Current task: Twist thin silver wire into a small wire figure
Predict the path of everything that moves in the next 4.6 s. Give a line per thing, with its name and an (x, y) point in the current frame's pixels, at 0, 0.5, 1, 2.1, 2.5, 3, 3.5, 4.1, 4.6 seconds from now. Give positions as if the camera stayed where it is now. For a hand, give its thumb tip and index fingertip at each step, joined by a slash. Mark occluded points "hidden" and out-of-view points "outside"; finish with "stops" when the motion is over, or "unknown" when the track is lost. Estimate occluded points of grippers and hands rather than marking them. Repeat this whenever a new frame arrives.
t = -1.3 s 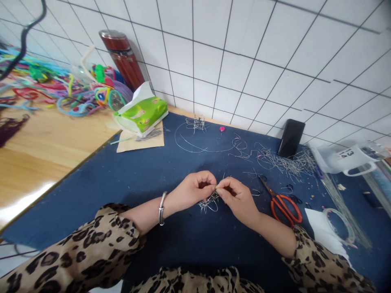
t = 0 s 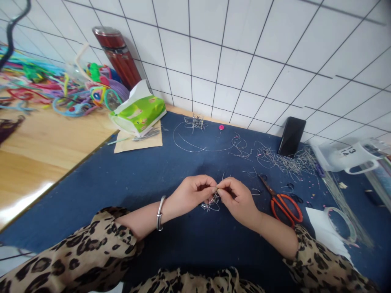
small silver wire figure: (212, 200) (212, 202) (213, 202) (214, 203) (214, 203) (213, 205) (210, 207) (210, 210) (208, 212)
left hand: (216, 190)/(217, 192) (214, 193)/(215, 194) (216, 192)/(215, 194) (211, 192)/(213, 194) (213, 193)/(215, 192) (215, 195)/(219, 194) (215, 196)/(215, 197) (213, 197)/(215, 200) (213, 201)/(213, 202)
right hand: (220, 191)/(218, 191) (221, 196)/(219, 189) (221, 196)/(218, 188) (223, 194)/(222, 185) (222, 196)/(221, 187) (221, 197)/(221, 188) (218, 199)/(218, 190) (219, 198)/(221, 191) (217, 202)/(220, 196)

